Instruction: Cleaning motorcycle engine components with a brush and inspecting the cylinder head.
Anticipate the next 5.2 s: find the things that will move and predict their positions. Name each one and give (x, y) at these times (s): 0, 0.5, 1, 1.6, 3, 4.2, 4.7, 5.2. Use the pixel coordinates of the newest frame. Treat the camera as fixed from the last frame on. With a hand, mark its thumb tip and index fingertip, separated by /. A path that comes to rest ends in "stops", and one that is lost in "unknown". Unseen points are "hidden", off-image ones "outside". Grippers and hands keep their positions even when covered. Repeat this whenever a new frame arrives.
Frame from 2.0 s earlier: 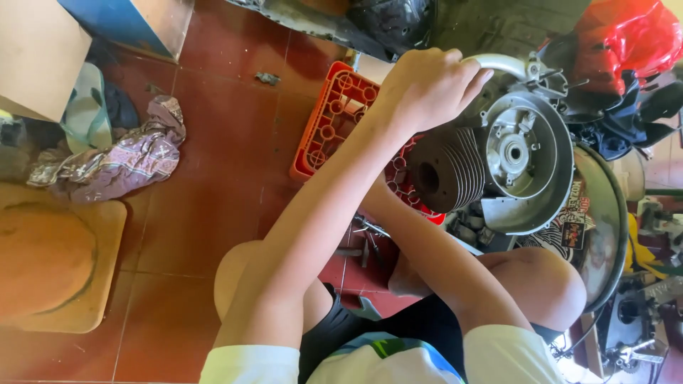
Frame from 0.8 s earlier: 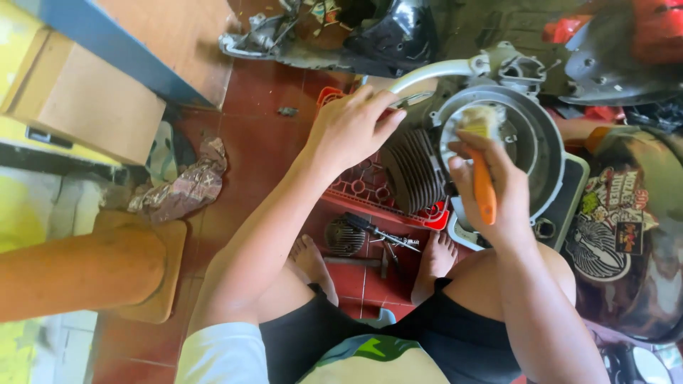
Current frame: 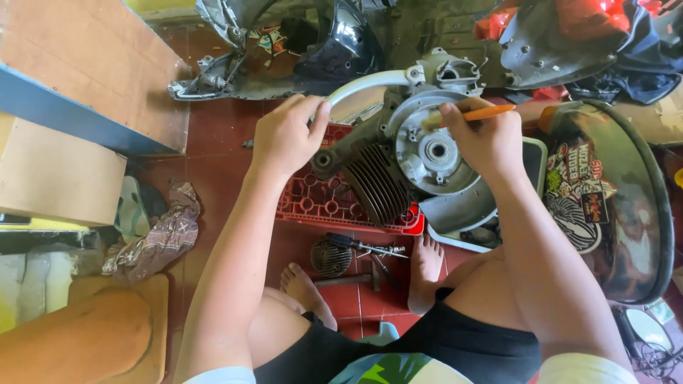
orange-handled paintbrush: (470, 115) (468, 102) (449, 101) (510, 66) (474, 74) (485, 69) (424, 115) (437, 144)
engine crankcase with finned cylinder and kick lever: (429, 153) (430, 144) (422, 148) (428, 146) (426, 146) (421, 151) (416, 155) (409, 163)
left hand: (331, 109)/(329, 109) (318, 86)/(324, 93) (334, 116)/(332, 119) (339, 122)/(339, 118) (344, 130)/(342, 124) (353, 138)/(340, 128) (349, 138)/(338, 127) (347, 140)/(333, 132)
right hand: (445, 111)/(450, 115) (448, 86)/(446, 103) (433, 99)/(438, 94) (495, 62)/(495, 58) (465, 72)/(469, 65) (468, 67)/(466, 56) (418, 103)/(414, 94) (430, 142)/(443, 131)

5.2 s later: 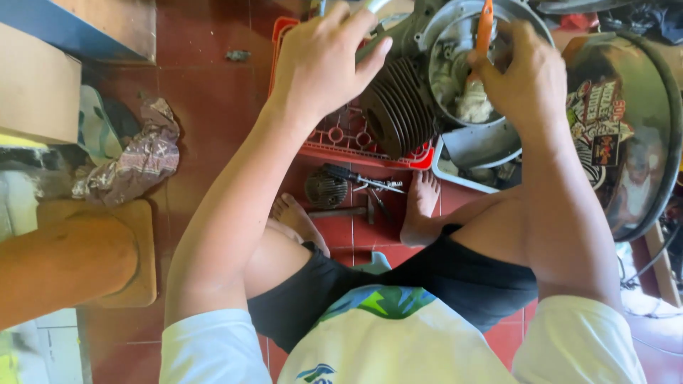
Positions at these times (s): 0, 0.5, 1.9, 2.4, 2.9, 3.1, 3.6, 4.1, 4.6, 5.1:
engine crankcase with finned cylinder and kick lever: (461, 75) (461, 82) (456, 75) (462, 64) (468, 49) (472, 48) (472, 46) (474, 50) (468, 50) (471, 56)
black screwdriver handle: (385, 213) hidden (350, 240) (413, 151) outside outside outside outside outside outside
metal screwdriver shaft: (372, 195) hidden hidden (457, 99) outside outside outside outside outside outside
left hand: (387, 38)/(369, 27) (390, 35)/(376, 14) (392, 40)/(369, 36) (378, 22)/(362, 24) outside outside outside outside/(339, 12) (366, 4)/(346, 19) (374, 19)/(353, 27)
right hand: (477, 54)/(495, 40) (355, 239)/(356, 231) (343, 232)/(348, 223) (433, 140)/(414, 132) outside outside outside outside outside outside

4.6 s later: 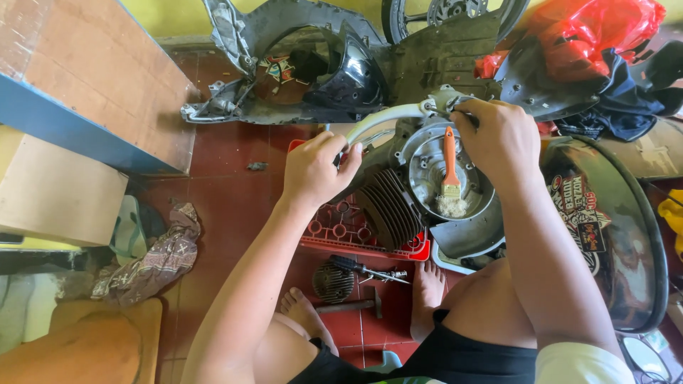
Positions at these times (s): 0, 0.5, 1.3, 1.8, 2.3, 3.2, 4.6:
engine crankcase with finned cylinder and kick lever: (440, 175) (442, 177) (446, 192) (447, 188) (442, 186) (447, 187) (446, 192)
black screwdriver handle: (470, 118) (478, 122) (394, 181) (417, 178) (397, 177) (412, 166) (424, 201)
metal screwdriver shaft: (446, 111) (443, 100) (441, 153) (476, 151) (447, 163) (477, 160) (464, 187)
left hand: (359, 148)/(345, 156) (365, 157)/(350, 161) (402, 189)/(394, 173) (420, 190)/(411, 183) (397, 188)/(396, 173) (411, 177)/(408, 155) (448, 212)/(438, 216)
right hand: (458, 116)/(459, 113) (464, 119)/(455, 104) (427, 161)/(413, 152) (468, 146)/(447, 144) (438, 159)/(434, 156) (484, 154)/(469, 152) (456, 182)/(440, 183)

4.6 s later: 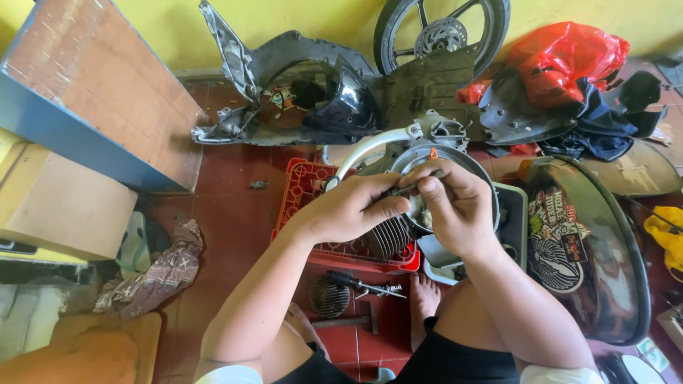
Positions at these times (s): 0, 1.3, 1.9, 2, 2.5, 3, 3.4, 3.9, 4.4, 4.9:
black screwdriver handle: (393, 193) (280, 214) (338, 228) (341, 230) (332, 219) (313, 242) (321, 238) (341, 241) (349, 239) (343, 234)
metal screwdriver shaft: (425, 180) (384, 213) (378, 208) (378, 205) (380, 190) (362, 231) (350, 237) (357, 241) (371, 238) (376, 223)
left hand: (412, 200)/(406, 207) (302, 205)/(306, 212) (362, 231)/(358, 224) (365, 231)/(362, 226) (362, 220)/(356, 209) (347, 274)/(322, 237) (356, 253)/(326, 232) (369, 248)/(347, 234) (370, 242)/(355, 236) (367, 238)/(351, 236)
right hand: (417, 176)/(406, 178) (388, 183)/(373, 190) (394, 184)/(381, 187) (393, 185)/(380, 186) (372, 199)/(366, 193) (383, 234)/(374, 222) (374, 245)/(371, 236) (373, 246)/(367, 240) (374, 244)/(376, 233) (395, 224)/(401, 213)

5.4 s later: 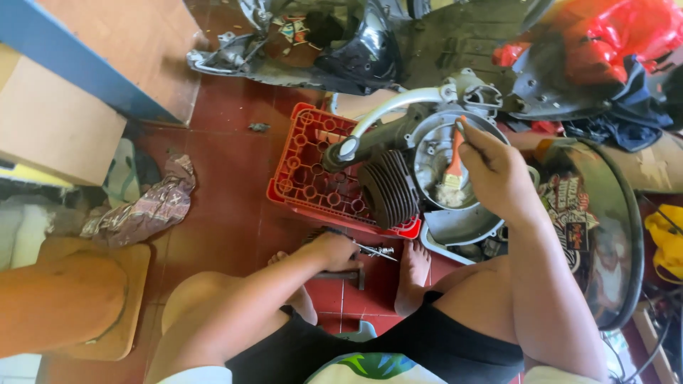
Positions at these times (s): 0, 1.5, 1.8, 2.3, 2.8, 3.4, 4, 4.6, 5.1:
metal screwdriver shaft: (461, 123) (464, 111) (461, 106) hidden hidden (460, 90) (458, 90) (466, 95) (473, 99)
left hand: (361, 267)/(352, 257) (394, 274)/(382, 268) (417, 232)/(418, 229) (379, 148)/(374, 143) (376, 149)/(373, 144) (376, 148)/(375, 144) (373, 145)/(373, 142) (370, 143)/(371, 140) (371, 142)/(374, 134)
right hand: (466, 146)/(459, 121) (474, 119)/(470, 112) (471, 115)/(465, 108) (481, 91)/(461, 95) (467, 114)/(462, 105) (475, 88)/(473, 85) (482, 88)/(472, 95) (477, 102)/(469, 103) (479, 100)/(470, 98)

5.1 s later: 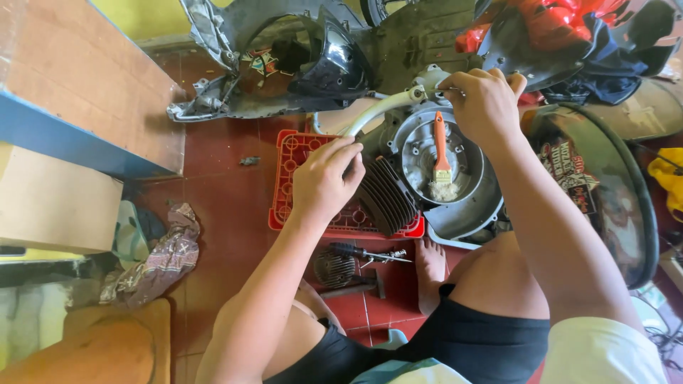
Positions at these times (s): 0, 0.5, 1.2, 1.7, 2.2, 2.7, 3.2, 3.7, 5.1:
metal screwdriver shaft: (446, 91) (442, 90) (437, 88) (445, 93) (444, 112) (438, 111) stops
right hand: (452, 91)/(443, 90) (449, 93)/(449, 92) (448, 84)/(447, 86) (459, 97)/(458, 96) (454, 121)/(446, 111) (447, 124)/(442, 115) (446, 126)/(444, 116) (441, 121)/(441, 112) (446, 130)/(445, 121)

